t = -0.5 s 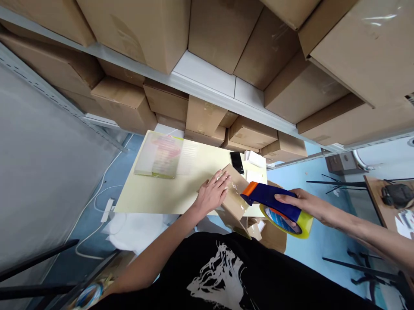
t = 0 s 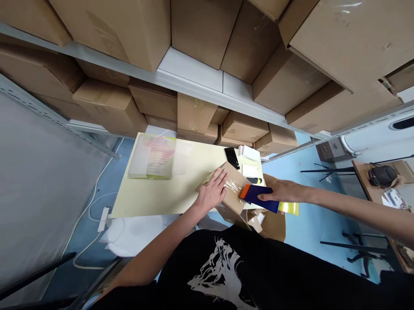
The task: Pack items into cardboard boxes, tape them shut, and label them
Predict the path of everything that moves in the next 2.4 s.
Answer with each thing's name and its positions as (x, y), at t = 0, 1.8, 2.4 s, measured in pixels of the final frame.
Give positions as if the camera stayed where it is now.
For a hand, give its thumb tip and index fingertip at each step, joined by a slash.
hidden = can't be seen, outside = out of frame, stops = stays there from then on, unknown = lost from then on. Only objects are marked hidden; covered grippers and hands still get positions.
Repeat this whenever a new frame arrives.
small brown cardboard box: (230, 191) (235, 181) (247, 182)
blue and orange tape dispenser: (267, 198) (299, 183) (266, 170)
left hand: (223, 187)/(229, 173) (232, 168)/(231, 173) (240, 174)/(245, 174)
right hand: (255, 196)/(265, 198) (278, 181)/(294, 178) (267, 174)/(266, 175)

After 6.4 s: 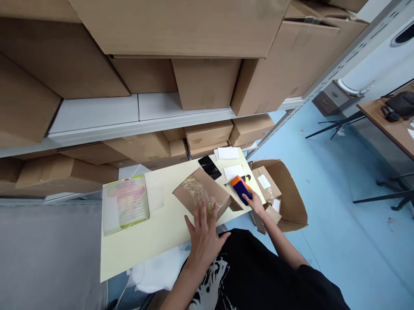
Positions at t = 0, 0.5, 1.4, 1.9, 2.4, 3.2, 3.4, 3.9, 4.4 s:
small brown cardboard box: (202, 196) (199, 198) (187, 206) (194, 202) (191, 208) (198, 208) (201, 212) stops
left hand: (226, 227)/(216, 202) (211, 218)/(207, 198) (172, 220)/(160, 204) (180, 222)/(154, 210) (138, 232)/(143, 222) (109, 226)/(113, 224) (110, 216)/(99, 219) (119, 217)/(116, 212) (113, 226)/(113, 219)
right hand: (243, 194)/(245, 194) (239, 194)/(244, 192) (212, 195)/(206, 191) (176, 192)/(179, 192) (186, 199)/(178, 184) (171, 199)/(172, 188) (147, 191)/(149, 188) (134, 196)/(138, 192) unknown

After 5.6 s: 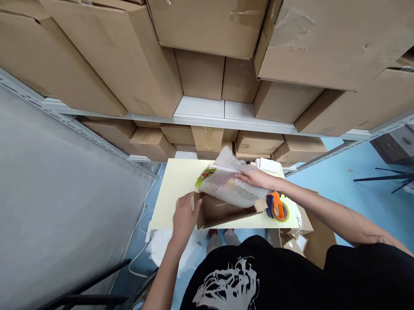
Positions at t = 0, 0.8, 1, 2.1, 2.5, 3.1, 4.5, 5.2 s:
small brown cardboard box: (226, 207) (225, 198) (224, 197) (225, 200) (224, 201) (225, 211) (221, 204) (222, 204)
blue and orange tape dispenser: (277, 207) (277, 207) (277, 207) (277, 207) (277, 207) (277, 207) (273, 198) (286, 200)
pink and green packet in translucent wrap: (230, 181) (222, 205) (219, 205) (230, 201) (230, 201) (230, 201) hidden hidden
left hand: (203, 201)/(198, 194) (190, 208)/(189, 201) (191, 206)/(190, 199) (207, 203)/(211, 203) (203, 198)/(205, 196) (214, 207)/(213, 196) (210, 204)/(209, 194) (210, 204)/(210, 194)
right hand: (235, 175)/(232, 179) (224, 190)/(217, 193) (223, 194)/(217, 195) (255, 187)/(247, 188) (241, 199)/(239, 187) (241, 195)/(243, 188) (267, 205)/(280, 199) (286, 216)/(291, 205)

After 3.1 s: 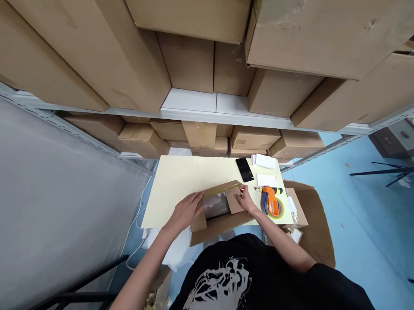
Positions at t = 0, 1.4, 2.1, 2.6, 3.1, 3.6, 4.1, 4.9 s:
small brown cardboard box: (219, 209) (213, 203) (214, 203) (217, 203) (222, 207) stops
blue and orange tape dispenser: (272, 202) (268, 196) (279, 200) (232, 208) (217, 200) (229, 200) (227, 198) (210, 200)
left hand: (205, 206)/(205, 195) (202, 203)/(201, 193) (202, 203)/(202, 193) (203, 204)/(203, 196) (194, 205)/(200, 203) (206, 205)/(212, 204) (202, 202)/(205, 203) (192, 200)/(194, 202)
right hand: (235, 194)/(237, 185) (262, 202)/(276, 196) (279, 215)/(285, 205) (239, 208)/(227, 197) (220, 196)/(214, 195) (235, 198)/(227, 192) (234, 194)/(229, 189) (219, 207)/(218, 189)

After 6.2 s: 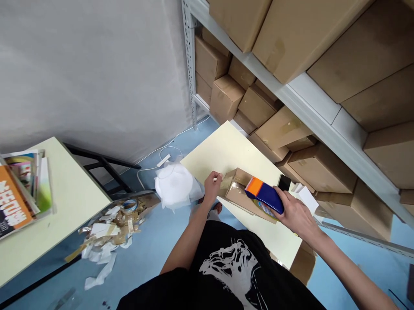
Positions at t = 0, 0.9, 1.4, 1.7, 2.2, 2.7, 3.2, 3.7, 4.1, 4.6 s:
small brown cardboard box: (248, 196) (248, 196) (249, 195) (251, 195) (255, 194) (261, 196) (262, 197) (256, 194) (242, 189) (245, 174)
blue and orange tape dispenser: (265, 197) (256, 198) (256, 197) (257, 195) (281, 202) (305, 222) (290, 219) (285, 219) (300, 197) (260, 157)
left hand: (221, 175)/(221, 179) (225, 182)/(222, 185) (229, 171)/(229, 167) (236, 195)/(239, 170) (233, 198)/(246, 172) (235, 198)/(248, 173) (237, 199)/(251, 173) (236, 181)/(232, 174) (229, 163)/(227, 171) (230, 151)/(230, 147)
right hand: (272, 205)/(272, 188) (263, 206)/(263, 190) (261, 207)/(262, 190) (261, 207)/(265, 188) (286, 218)/(284, 192) (311, 237)/(309, 213) (297, 233)/(295, 213) (284, 226)/(285, 214) (310, 204)/(301, 185) (269, 143)/(264, 148)

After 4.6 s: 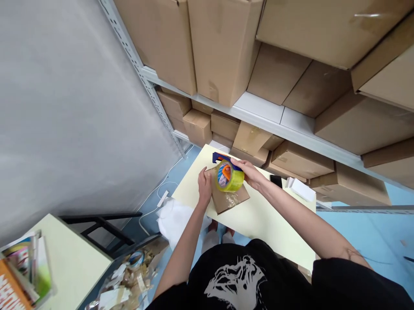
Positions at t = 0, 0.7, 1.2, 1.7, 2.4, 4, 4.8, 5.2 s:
small brown cardboard box: (228, 189) (226, 186) (228, 188) (230, 186) (238, 196) (251, 194) (251, 190) (250, 188)
blue and orange tape dispenser: (228, 172) (248, 225) (248, 231) (241, 227) (239, 172) (254, 250) (264, 188) (249, 170)
left hand: (208, 174)/(208, 169) (207, 173)/(210, 173) (211, 174)/(213, 174) (211, 171)/(213, 173) (222, 170)/(223, 165) (232, 171)/(233, 170) unknown
right hand: (230, 158)/(231, 163) (250, 240)/(251, 239) (250, 242)/(250, 246) (243, 239)/(240, 233) (238, 162)/(238, 174) (255, 258)/(256, 268) (269, 184)/(268, 197) (252, 163)/(252, 176)

